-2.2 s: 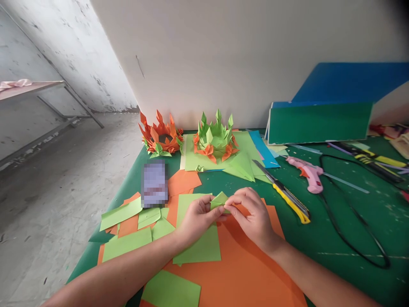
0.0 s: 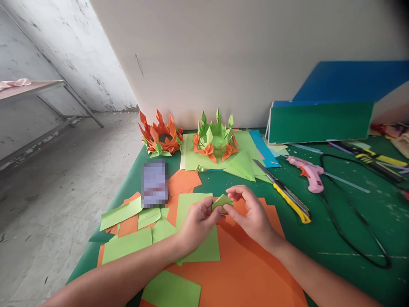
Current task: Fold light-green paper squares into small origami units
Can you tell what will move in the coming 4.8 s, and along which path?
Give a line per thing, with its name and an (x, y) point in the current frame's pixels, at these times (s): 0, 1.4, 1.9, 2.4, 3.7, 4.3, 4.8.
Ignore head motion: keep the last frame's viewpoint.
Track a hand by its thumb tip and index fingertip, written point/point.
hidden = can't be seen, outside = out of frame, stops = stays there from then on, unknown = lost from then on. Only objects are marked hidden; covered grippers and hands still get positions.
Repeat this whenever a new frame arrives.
left hand: (226, 208)/(226, 212) (224, 202)/(222, 200) (220, 200)/(223, 198) (224, 204)/(222, 206) (222, 202)/(219, 203) (220, 200)/(215, 196) (218, 197)/(219, 192)
right hand: (228, 204)/(229, 197) (226, 207)/(225, 206) (227, 207)/(223, 201) (230, 204)/(233, 211) (228, 205)/(232, 203) (227, 203)/(231, 203) (232, 199)/(227, 199)

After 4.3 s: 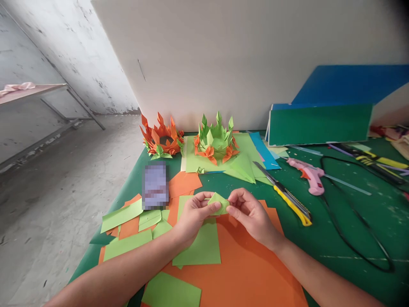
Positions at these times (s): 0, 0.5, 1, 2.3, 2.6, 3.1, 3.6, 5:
small light-green folded paper unit: (219, 203) (222, 198) (224, 201) (222, 204) (224, 206) (225, 210) (229, 211) (220, 203)
left hand: (221, 202)/(215, 198) (219, 199)/(220, 194) (219, 201)/(216, 204) (219, 200)/(225, 202) (227, 211)/(232, 205) (225, 209)/(228, 218) (226, 204)/(228, 214) (222, 201)/(224, 212)
right hand: (228, 205)/(232, 205) (233, 201)/(228, 201) (233, 201)/(229, 203) (227, 209)/(222, 206) (228, 206)/(229, 211) (227, 205)/(232, 211) (226, 203)/(226, 205) (229, 211)/(222, 210)

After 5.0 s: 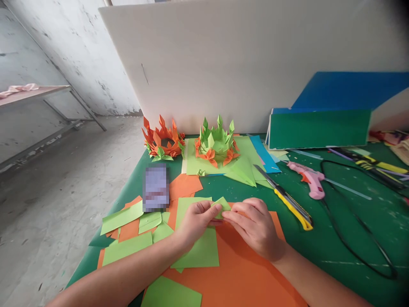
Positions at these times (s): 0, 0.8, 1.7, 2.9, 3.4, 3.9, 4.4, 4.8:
left hand: (224, 204)/(225, 215) (227, 209)/(230, 221) (231, 214)/(235, 216) (223, 211)/(216, 206) (220, 209)/(213, 208) (219, 207)/(213, 204) (220, 213)/(217, 209) (225, 214)/(220, 207)
right hand: (230, 215)/(223, 214) (232, 214)/(230, 217) (234, 212)/(233, 218) (230, 213)/(235, 218) (227, 218)/(232, 218) (226, 224)/(228, 216) (223, 222)/(225, 216) (226, 217)/(229, 210)

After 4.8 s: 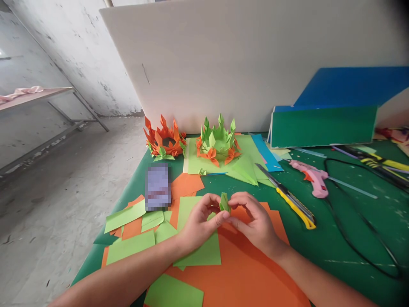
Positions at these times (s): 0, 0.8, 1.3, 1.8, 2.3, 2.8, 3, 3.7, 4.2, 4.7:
small light-green folded paper unit: (224, 204) (226, 204) (225, 205) (225, 212) (220, 217) (224, 204) (223, 204) stops
left hand: (227, 213)/(221, 206) (221, 208)/(221, 209) (223, 210)/(220, 210) (224, 208)/(220, 213) (223, 205)/(217, 212) (228, 210)/(221, 204) (222, 205)/(212, 201) (220, 200)/(222, 197) (221, 203)/(223, 201) (225, 210)/(226, 200)
right hand: (228, 215)/(231, 208) (232, 210)/(227, 210) (230, 206)/(232, 206) (228, 211)/(239, 218) (227, 214)/(238, 221) (228, 210)/(239, 215) (230, 208)/(236, 204) (231, 211)/(225, 206) (228, 210)/(226, 212) (230, 208)/(226, 208)

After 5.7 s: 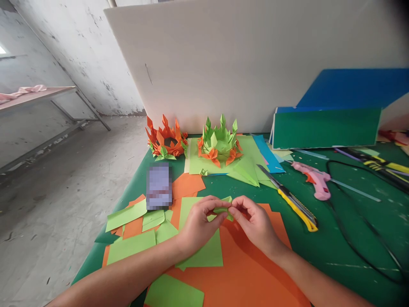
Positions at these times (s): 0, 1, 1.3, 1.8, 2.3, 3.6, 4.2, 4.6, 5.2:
left hand: (227, 213)/(233, 207) (223, 212)/(233, 209) (226, 213)/(232, 210) (228, 213)/(229, 204) (226, 212)/(229, 205) (225, 209)/(221, 201) (230, 210)/(223, 205) (228, 208)/(221, 202) (226, 214)/(220, 202)
right hand: (230, 206)/(233, 214) (228, 209)/(234, 216) (228, 211)/(235, 216) (231, 206)/(241, 211) (231, 208)/(237, 204) (233, 209)/(231, 205) (234, 211)/(229, 213) (236, 213)/(222, 210) (231, 210)/(233, 203)

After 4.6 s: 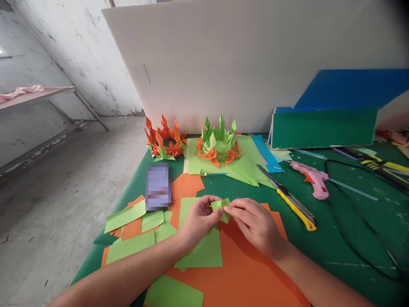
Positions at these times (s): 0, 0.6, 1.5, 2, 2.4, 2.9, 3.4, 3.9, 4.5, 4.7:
small light-green folded paper unit: (221, 209) (221, 208) (221, 214) (221, 211) (223, 212) (224, 211) (226, 213) (228, 213) (227, 210) (230, 209)
left hand: (227, 208)/(221, 202) (225, 214)/(220, 202) (226, 219)/(222, 207) (227, 213)/(218, 201) (228, 214)/(218, 201) (228, 212)/(219, 202) (226, 216)/(220, 205) (230, 216)/(222, 205) (226, 211)/(215, 205) (227, 210)/(219, 204)
right hand: (235, 213)/(222, 210) (230, 210)/(232, 203) (228, 213)/(232, 219) (229, 210)/(228, 211) (233, 212)/(227, 214) (234, 213)/(229, 213) (232, 210)/(236, 210) (233, 208)/(243, 209) (230, 211)/(233, 217) (234, 212)/(234, 214)

